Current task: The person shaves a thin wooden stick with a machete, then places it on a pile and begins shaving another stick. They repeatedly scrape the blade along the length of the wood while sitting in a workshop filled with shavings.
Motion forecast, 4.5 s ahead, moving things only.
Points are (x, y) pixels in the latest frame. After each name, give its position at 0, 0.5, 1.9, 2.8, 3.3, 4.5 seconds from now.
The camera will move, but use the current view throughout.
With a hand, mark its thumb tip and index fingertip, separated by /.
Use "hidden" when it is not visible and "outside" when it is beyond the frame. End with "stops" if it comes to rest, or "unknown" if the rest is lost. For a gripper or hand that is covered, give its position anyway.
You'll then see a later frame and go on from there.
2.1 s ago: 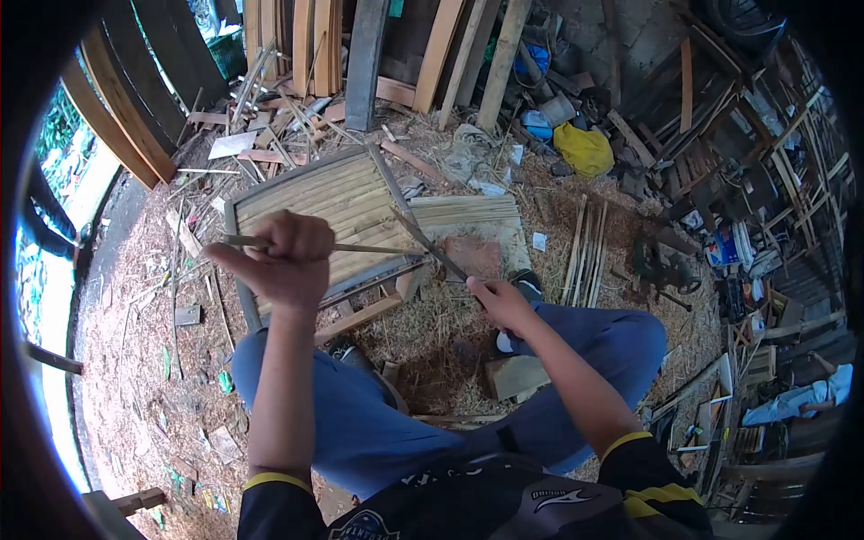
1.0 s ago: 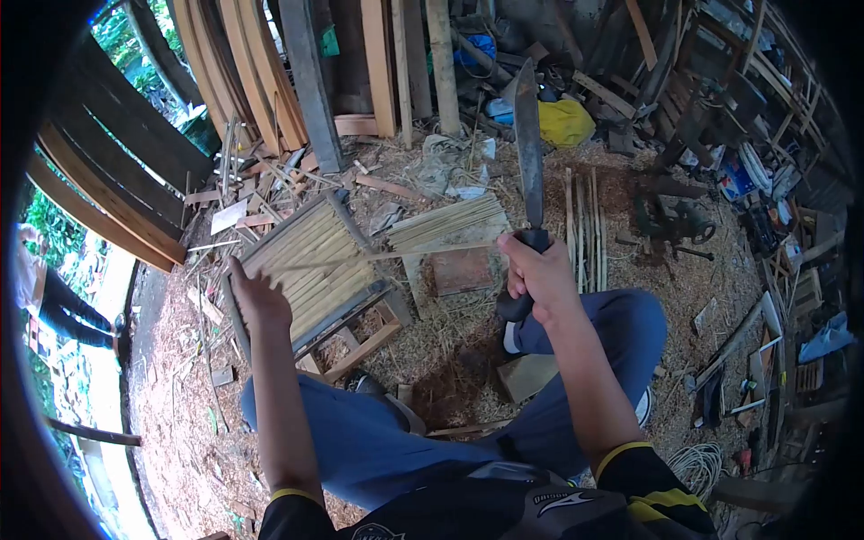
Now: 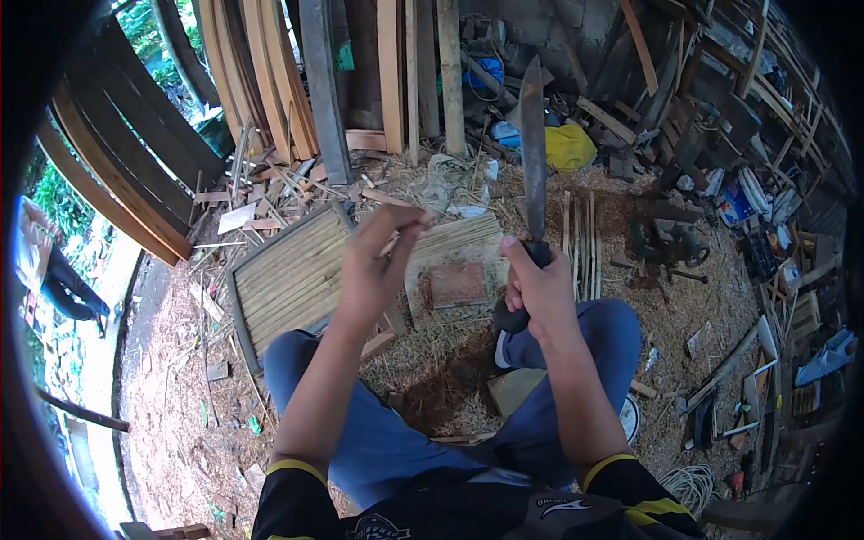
machete with black handle: (535, 196) (527, 215) (425, 226) (375, 227) (316, 235) (269, 282)
thin wooden stick: (393, 242) (337, 236) (305, 248) (300, 252) (294, 256) (288, 290)
left hand: (417, 229)/(420, 217) (309, 210)/(304, 200) (284, 224)/(276, 218) (281, 228)/(259, 205) (263, 236)/(253, 226) (257, 293)/(249, 290)
right hand: (506, 239)/(503, 257) (504, 250)/(504, 268) (416, 273)/(423, 289) (370, 277)/(380, 295) (343, 278)/(343, 320) (308, 328)/(327, 349)

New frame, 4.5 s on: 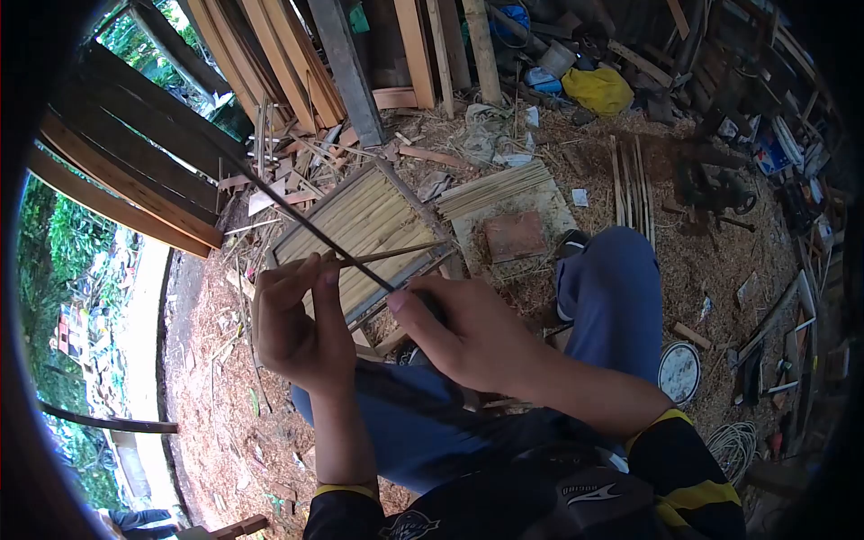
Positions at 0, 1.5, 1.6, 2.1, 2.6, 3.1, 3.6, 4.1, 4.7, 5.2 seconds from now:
machete with black handle: (337, 251) (366, 266) (415, 254) (387, 257) (451, 250) (458, 251) (465, 254) (426, 260) (446, 259) (442, 252)
thin wooden stick: (366, 258) (388, 270) (385, 265) (377, 266) (368, 263) (356, 262) (349, 264) (375, 281) (360, 275) (365, 271)
left hand: (323, 267)/(315, 264) (332, 296)/(317, 298) (323, 290)/(309, 292) (316, 288)/(303, 287) (314, 285)/(301, 287) (312, 278)/(298, 281) (312, 279)/(299, 279) (321, 305)/(311, 301) (306, 299)/(294, 297) (305, 310)/(296, 294)
right hand: (399, 302)/(420, 325) (435, 304)/(453, 323) (444, 293)/(456, 311) (449, 294)/(460, 313) (472, 280)/(487, 301) (486, 272)/(501, 298) (490, 270)/(513, 293) (455, 278)/(469, 294) (475, 276)/(493, 295) (474, 274)/(495, 295)

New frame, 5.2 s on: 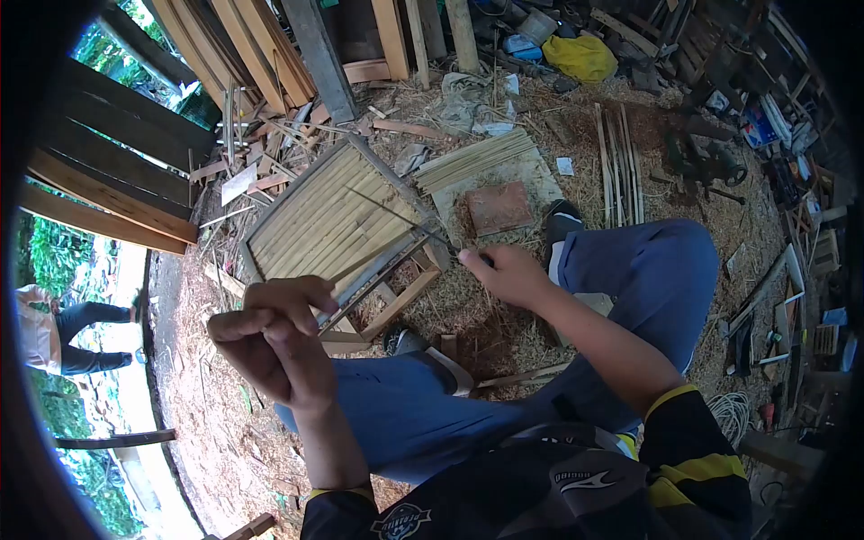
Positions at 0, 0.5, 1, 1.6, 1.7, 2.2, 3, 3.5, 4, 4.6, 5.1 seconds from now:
machete with black handle: (427, 232) (380, 248) (394, 247) (422, 236) (433, 228) (439, 232) (444, 231) (366, 268) (369, 275) (403, 255) (449, 230)
thin wooden stick: (342, 275) (347, 286) (346, 278) (337, 275) (338, 275) (331, 276) (337, 289) (338, 299) (341, 299) (334, 295) (333, 288)
left hand: (275, 333)/(262, 311) (305, 377)/(296, 347) (301, 364)/(290, 342) (268, 340)/(264, 325) (276, 345)/(267, 325) (278, 341)/(269, 323) (276, 364)/(276, 347) (238, 389)/(300, 383) (239, 376)/(303, 384) (230, 350)/(292, 375) (219, 347)/(284, 364)
right hand: (463, 256)/(486, 276) (427, 275)/(447, 291) (440, 273)/(455, 281) (457, 259)/(475, 273) (462, 252)/(481, 268) (464, 252)/(483, 276) (469, 253)/(490, 277) (423, 296)/(447, 306) (432, 293)/(458, 297) (456, 272)/(485, 282) (480, 246)/(507, 259)

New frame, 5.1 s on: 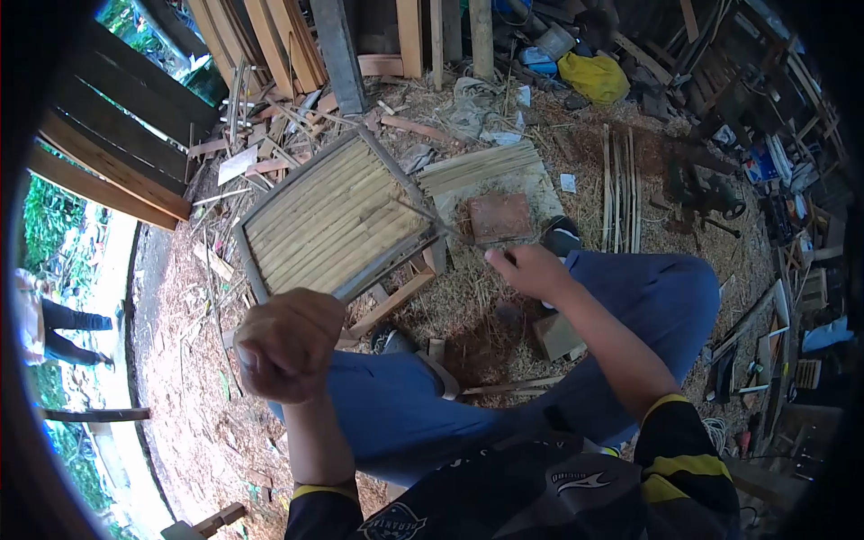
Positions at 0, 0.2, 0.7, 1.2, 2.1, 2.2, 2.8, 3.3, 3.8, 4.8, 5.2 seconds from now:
machete with black handle: (456, 236) (455, 242) (438, 239) (410, 254) (466, 250) (462, 239) (425, 237) (434, 241) (384, 258) (419, 246) (446, 233)
thin wooden stick: (354, 290) (352, 287) (345, 290) (342, 294) (337, 283) (334, 288) (342, 300) (339, 290) (341, 291) (367, 294) (363, 297)
left hand: (225, 345)/(291, 366) (224, 343)/(288, 367) (217, 328)/(283, 358) (217, 337)/(282, 362) (234, 328)/(278, 322) (231, 322)/(277, 320) (246, 360)/(286, 360) (231, 342)/(279, 345) (238, 353)/(284, 355) (265, 379)/(306, 375) (267, 379)/(304, 374)
right hand: (487, 256)/(510, 271) (483, 263)/(504, 282) (472, 264)/(496, 283) (462, 275)/(482, 289) (487, 265)/(506, 288) (488, 257)/(509, 282) (462, 265)/(477, 274) (471, 268)/(492, 292) (437, 285)/(459, 297) (464, 269)/(486, 285) (473, 252)/(495, 273)

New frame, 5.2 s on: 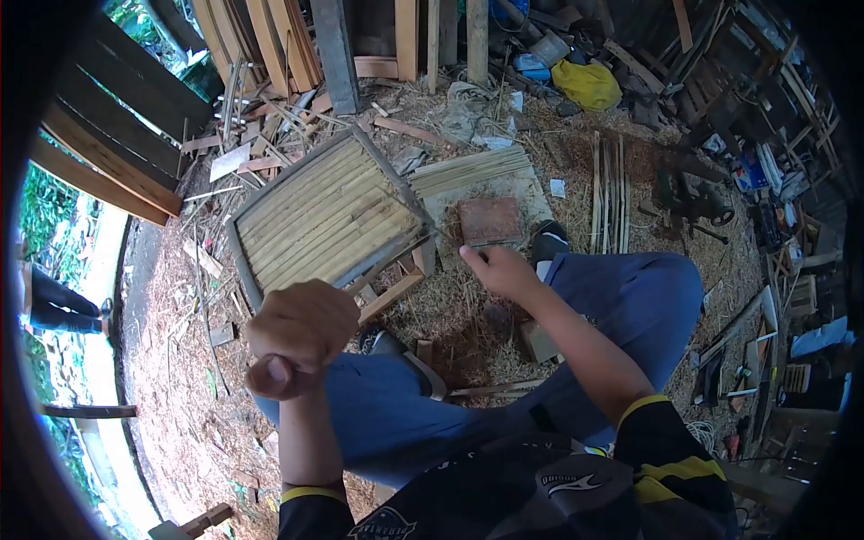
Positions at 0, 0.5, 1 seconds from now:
machete with black handle: (437, 232) (379, 252) (423, 236)
right hand: (463, 251)/(485, 273) (431, 281)/(447, 294) (451, 260)/(465, 280)

